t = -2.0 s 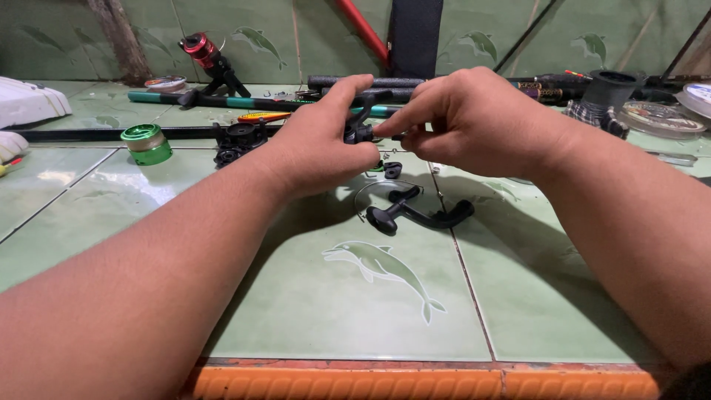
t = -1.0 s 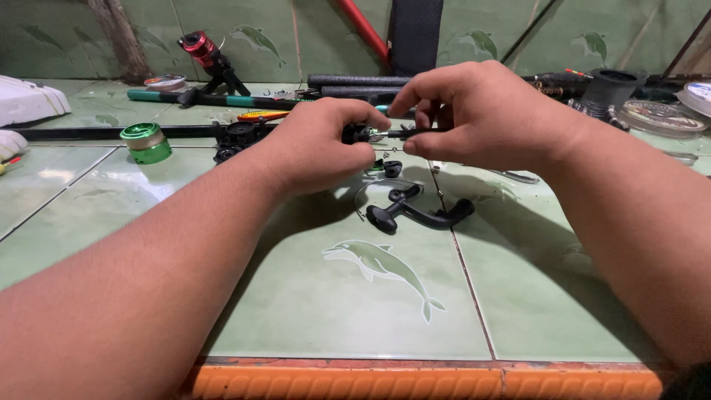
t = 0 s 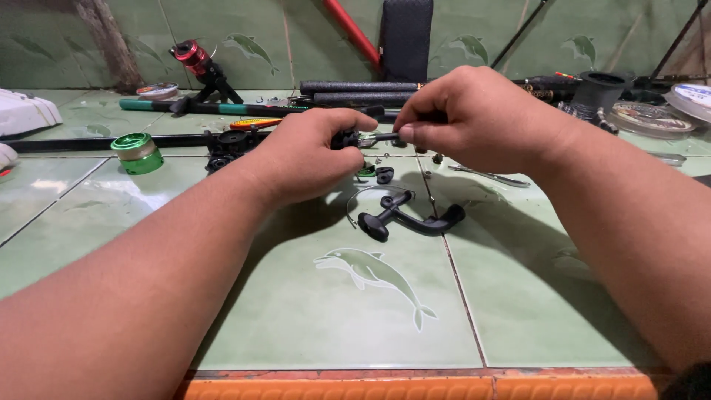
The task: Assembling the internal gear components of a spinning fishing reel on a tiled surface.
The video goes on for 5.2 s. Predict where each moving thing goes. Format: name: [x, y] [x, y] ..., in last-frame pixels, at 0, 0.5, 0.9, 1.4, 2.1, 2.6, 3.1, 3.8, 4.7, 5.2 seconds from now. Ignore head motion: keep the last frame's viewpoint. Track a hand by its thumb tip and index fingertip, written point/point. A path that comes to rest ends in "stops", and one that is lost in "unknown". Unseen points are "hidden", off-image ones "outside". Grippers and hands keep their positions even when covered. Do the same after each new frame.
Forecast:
left hand: [344, 161]/[367, 131] [348, 160]/[370, 132] [348, 158]/[369, 127] [351, 159]/[371, 128] [349, 159]/[371, 128] [351, 157]/[369, 129] [352, 160]/[370, 131] [354, 164]/[371, 132] stops
right hand: [416, 137]/[403, 137] [412, 140]/[411, 141] [410, 148]/[418, 136] [409, 149]/[419, 136] [406, 126]/[416, 141] [402, 148]/[401, 141] [406, 152]/[404, 132] [410, 143]/[415, 145] [409, 144]/[408, 146] [409, 144]/[414, 150]

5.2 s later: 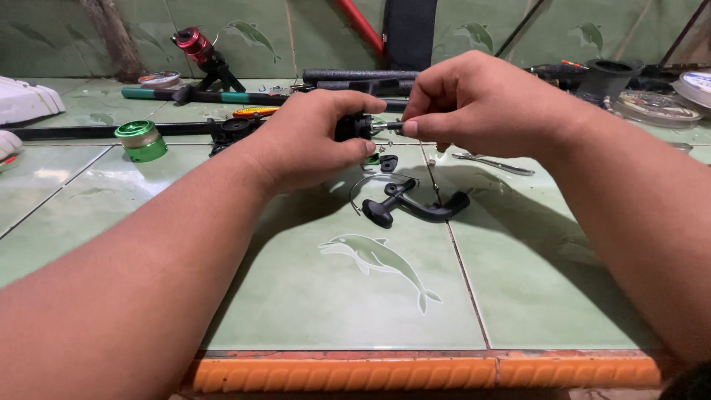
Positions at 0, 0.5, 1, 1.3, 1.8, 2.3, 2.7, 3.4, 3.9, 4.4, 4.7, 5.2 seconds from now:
black spinning reel body: [353, 127] [326, 98] [311, 84] [314, 86] [317, 88] [320, 88] [320, 87] [320, 88] [321, 88] [328, 96] stops
black precision screwdriver: [396, 126] [431, 112] [394, 137] [384, 140] [381, 141] [380, 140] [381, 140] [382, 142] [384, 131] [427, 91] [420, 94] [413, 99]
left hand: [360, 152]/[375, 110] [345, 116]/[348, 74] [334, 96]/[328, 62] [341, 101]/[337, 67] [338, 100]/[336, 68] [339, 101]/[337, 66] [342, 102]/[338, 69] [331, 104]/[329, 67] [332, 106]/[330, 69] [336, 128]/[332, 43] [337, 129]/[332, 34] [337, 129]/[331, 36]
right hand: [411, 132]/[416, 139] [436, 125]/[428, 115] [408, 140]/[378, 138] [397, 143]/[364, 136] [393, 142]/[364, 144] [394, 144]/[363, 144] [393, 140]/[363, 144] [400, 147]/[365, 149] [404, 139]/[368, 138] [401, 94]/[361, 88] [392, 100]/[351, 94] [390, 103]/[352, 98]

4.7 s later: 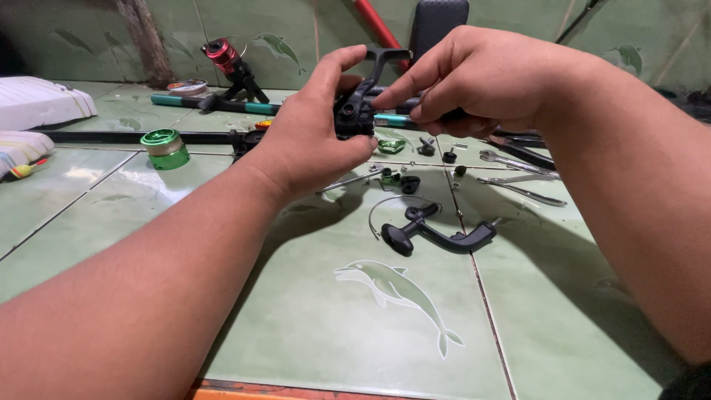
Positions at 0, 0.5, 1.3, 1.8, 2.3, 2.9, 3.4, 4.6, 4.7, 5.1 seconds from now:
black spinning reel body: [354, 112] [354, 115] [354, 115] [371, 125] [375, 127] [374, 127] [374, 130] stops
black precision screwdriver: [450, 114] [443, 119] [400, 123] [423, 135] [427, 136] [438, 138] [428, 137] stops
left hand: [361, 147]/[361, 52] [361, 147]/[360, 54] [357, 151]/[362, 53] [371, 164]/[382, 57] [373, 164]/[386, 59] [374, 165]/[385, 55] [376, 170]/[387, 56] stops
right hand: [420, 120]/[378, 112] [418, 123]/[378, 116] [417, 130]/[421, 140] [440, 137]/[436, 158] [440, 124]/[447, 160] [438, 155]/[447, 146] [440, 148]/[447, 146] [440, 141]/[440, 153] [439, 141]/[440, 153] [439, 134]/[451, 164]

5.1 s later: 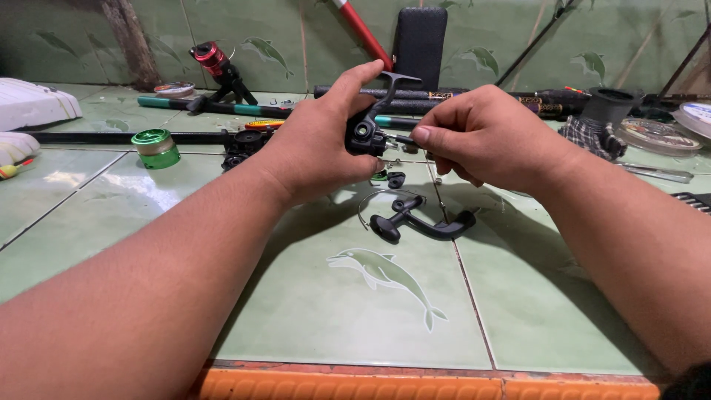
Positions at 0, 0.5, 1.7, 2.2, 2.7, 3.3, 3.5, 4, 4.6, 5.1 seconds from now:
black spinning reel body: [364, 133] [336, 113] [335, 116] [335, 117] [336, 116] [336, 117] [337, 118] [337, 118] [342, 120] [342, 123]
black precision screwdriver: [407, 140] [426, 130] [430, 144] [429, 147] [434, 142] [431, 164] [430, 166] [429, 166] [429, 148] [465, 169]
left hand: [364, 172]/[375, 63] [352, 140]/[336, 60] [347, 143]/[330, 63] [348, 144]/[330, 65] [348, 143]/[332, 64] [349, 145]/[331, 64] [350, 144]/[332, 63] [350, 145]/[332, 64] [357, 148]/[341, 66] [356, 148]/[340, 70]
right hand: [420, 136]/[431, 163] [416, 152]/[412, 134] [426, 164]/[407, 157] [421, 169]/[419, 164] [453, 150]/[436, 148] [444, 172]/[410, 161] [444, 173]/[409, 165] [443, 175]/[411, 171] [435, 162]/[405, 143] [468, 205]/[464, 204]

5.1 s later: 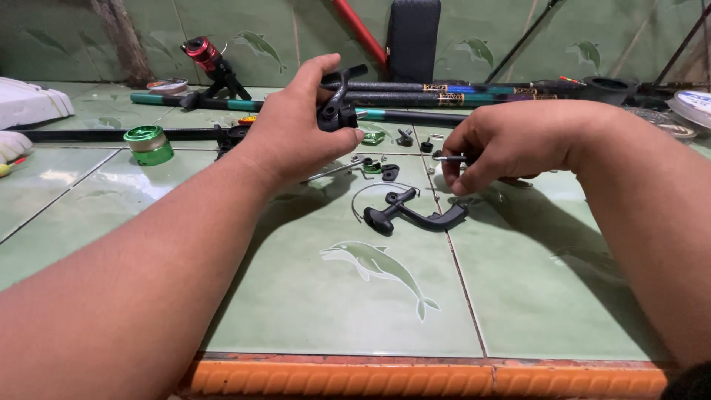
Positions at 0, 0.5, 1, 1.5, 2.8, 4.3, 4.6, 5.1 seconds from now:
black precision screwdriver: [460, 159] [454, 160] [448, 155] [433, 147] [480, 178] [469, 178] [468, 177] [455, 142]
left hand: [350, 140]/[332, 61] [350, 140]/[331, 60] [350, 140]/[333, 60] [352, 138]/[333, 57] [352, 138]/[334, 57] [354, 139]/[338, 56] [353, 138]/[337, 55] [356, 132]/[337, 43]
right hand: [463, 195]/[459, 194] [453, 189]/[454, 198] [441, 185]/[438, 189] [425, 180]/[425, 181] [459, 178]/[415, 165] [454, 181]/[418, 182] [453, 180]/[418, 182] [434, 138]/[393, 123]

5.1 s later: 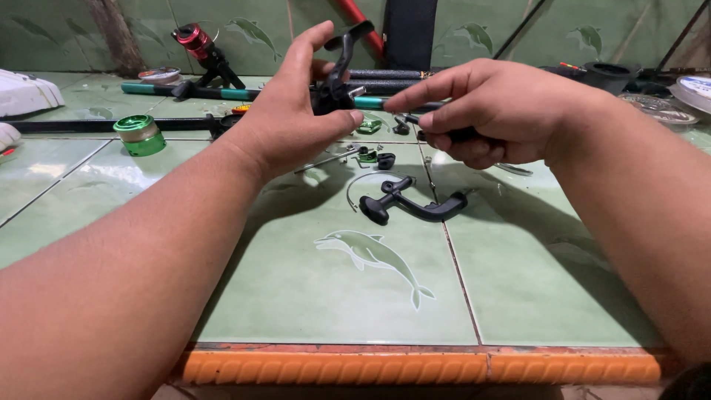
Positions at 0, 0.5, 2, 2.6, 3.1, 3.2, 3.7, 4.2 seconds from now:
black spinning reel body: [331, 93] [333, 83] [346, 80] [349, 83] [350, 84] [348, 86] [353, 89] [350, 99]
black precision screwdriver: [450, 130] [424, 127] [435, 121] [437, 121] [439, 122] [437, 122] [436, 129] [443, 133]
left hand: [349, 120]/[328, 28] [348, 109]/[312, 2] [357, 104]/outside [360, 107]/outside [365, 110]/outside [364, 114]/outside [356, 115]/[346, 1] [354, 126]/[348, 9]
right hand: [429, 125]/[388, 111] [405, 114]/[364, 93] [417, 109]/[376, 95] [419, 110]/[376, 96] [421, 109]/[378, 95] [421, 108]/[381, 97] [416, 118]/[391, 113] [413, 118]/[408, 136]

